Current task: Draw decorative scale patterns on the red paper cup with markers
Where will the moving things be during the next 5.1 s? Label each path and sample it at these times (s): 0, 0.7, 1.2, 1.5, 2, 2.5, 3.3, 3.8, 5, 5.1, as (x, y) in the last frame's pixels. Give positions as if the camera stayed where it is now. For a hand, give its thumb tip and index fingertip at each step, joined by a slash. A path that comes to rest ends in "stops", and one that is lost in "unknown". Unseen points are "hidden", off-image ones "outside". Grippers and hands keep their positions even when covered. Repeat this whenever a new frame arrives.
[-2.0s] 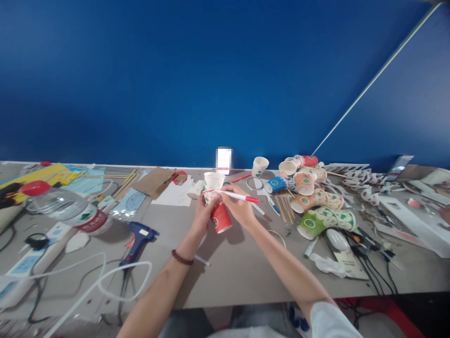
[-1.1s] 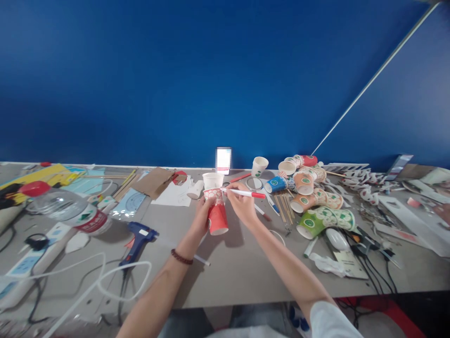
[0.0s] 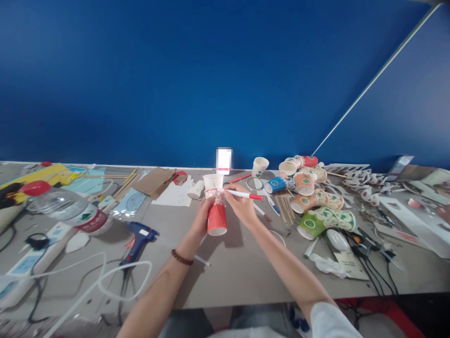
white marker pen: (242, 194) (242, 195) (240, 195) (239, 195) (240, 195) (240, 195) (240, 195) (244, 194) (247, 191) (250, 189)
red marker cap: (257, 197) (257, 197) (255, 197) (254, 198) (255, 197) (254, 198) (254, 197) (259, 196) (265, 194) (267, 195)
left hand: (214, 196)/(219, 197) (214, 196)/(219, 196) (216, 196)/(218, 194) (217, 196)/(217, 194) (218, 196)/(217, 194) (217, 197)/(216, 195) (218, 196)/(215, 194) (217, 196)/(207, 192) (205, 192)/(214, 193) (205, 192)/(214, 193)
right hand: (226, 192)/(224, 191) (226, 192)/(224, 192) (226, 193)/(223, 192) (224, 194)/(222, 193) (224, 193)/(222, 192) (225, 193)/(223, 192) (225, 193)/(223, 192) (227, 191)/(226, 190) (232, 186)/(232, 186) (235, 184)/(235, 183)

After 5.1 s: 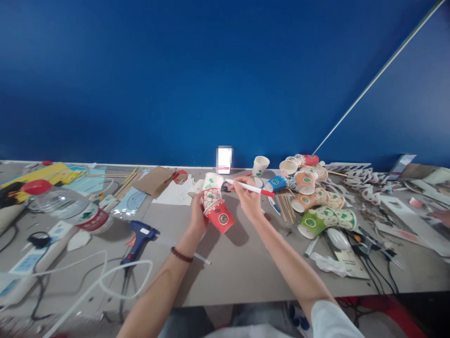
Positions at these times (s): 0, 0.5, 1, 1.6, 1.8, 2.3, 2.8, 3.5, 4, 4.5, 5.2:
red and white joined paper cups: (214, 204) (214, 204) (217, 206) (218, 210) (222, 215) (222, 215) (222, 215) (222, 215) (222, 215) (220, 212) (220, 204)
white marker pen: (250, 188) (242, 193) (239, 197) (237, 187) (233, 188) (242, 182) (238, 181) (237, 185) (237, 188) (238, 188) (248, 182)
red marker cap: (268, 193) (243, 201) (240, 206) (234, 201) (228, 203) (222, 203) (220, 202) (220, 206) (221, 205) (235, 196) (262, 188)
left hand: (205, 191)/(215, 192) (206, 192)/(212, 193) (213, 195)/(210, 195) (212, 196)/(210, 195) (222, 201)/(219, 202) (225, 204)/(225, 205) (224, 202)/(223, 199) (226, 204)/(227, 203) (225, 204)/(225, 201) (218, 199)/(214, 191) (220, 197)/(215, 191)
right hand: (236, 182)/(235, 182) (243, 190)/(236, 184) (246, 195)/(236, 190) (237, 187)/(234, 180) (236, 190)/(229, 180) (237, 180)/(234, 176) (235, 187)/(230, 179) (236, 190)/(227, 184) (235, 192)/(225, 186) (234, 187)/(229, 184) (242, 175)/(233, 174)

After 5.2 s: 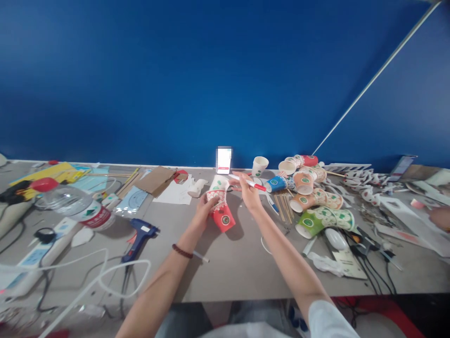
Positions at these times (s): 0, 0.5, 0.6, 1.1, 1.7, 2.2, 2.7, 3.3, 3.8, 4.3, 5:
red and white joined paper cups: (219, 204) (221, 206) (221, 206) (218, 200) (216, 198) (215, 198) (215, 198) (215, 198) (215, 199) (217, 196) (222, 190)
white marker pen: (247, 182) (244, 183) (246, 182) (244, 187) (241, 188) (240, 188) (243, 187) (245, 186) (245, 187) (246, 185) (254, 177)
red marker cap: (261, 188) (262, 183) (265, 182) (262, 183) (257, 184) (256, 184) (259, 182) (262, 182) (261, 181) (261, 177) (274, 173)
left hand: (219, 196)/(215, 191) (212, 193)/(223, 195) (214, 194)/(222, 191) (223, 200)/(209, 182) (225, 202)/(207, 181) (224, 201)/(206, 181) (224, 201)/(206, 181) (223, 201)/(206, 181) (224, 201)/(206, 181) (226, 200)/(209, 181) (228, 188)/(215, 171)
right hand: (241, 175)/(233, 174) (231, 182)/(229, 181) (232, 182)/(231, 181) (231, 190)/(231, 191) (229, 194)/(228, 194) (227, 193)/(227, 193) (229, 190)/(230, 191) (231, 189)/(232, 190) (232, 191)/(233, 193) (235, 192)/(234, 192) (240, 178)/(241, 179)

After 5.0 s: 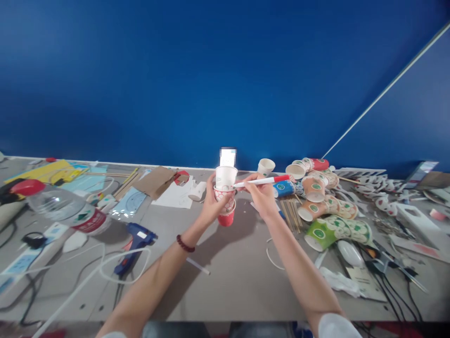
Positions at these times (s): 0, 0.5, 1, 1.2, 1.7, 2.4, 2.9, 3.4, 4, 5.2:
left hand: (231, 192)/(217, 173) (229, 193)/(215, 175) (230, 195)/(215, 174) (229, 195)/(214, 175) (229, 193)/(213, 174) (228, 194)/(212, 173) (228, 193)/(212, 173) (230, 195)/(214, 172) (222, 190)/(222, 178) (229, 193)/(220, 177)

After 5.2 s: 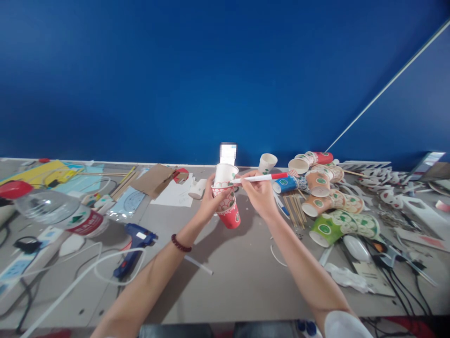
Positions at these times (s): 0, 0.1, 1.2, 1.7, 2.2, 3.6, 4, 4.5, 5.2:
left hand: (230, 190)/(220, 174) (230, 190)/(220, 174) (228, 189)/(220, 173) (228, 189)/(223, 176) (225, 188)/(224, 179) (225, 188)/(225, 179) (224, 187)/(223, 178) (227, 187)/(225, 180) (230, 188)/(225, 183)

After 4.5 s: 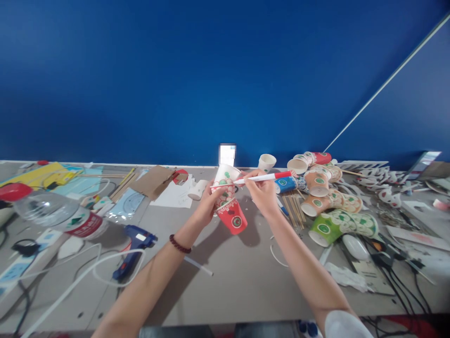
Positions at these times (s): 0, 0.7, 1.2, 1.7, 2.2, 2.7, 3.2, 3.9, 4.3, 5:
left hand: (227, 187)/(224, 181) (229, 189)/(225, 183) (229, 189)/(225, 183) (229, 189)/(226, 183) (228, 189)/(225, 183) (227, 188)/(229, 184) (230, 191)/(233, 188) stops

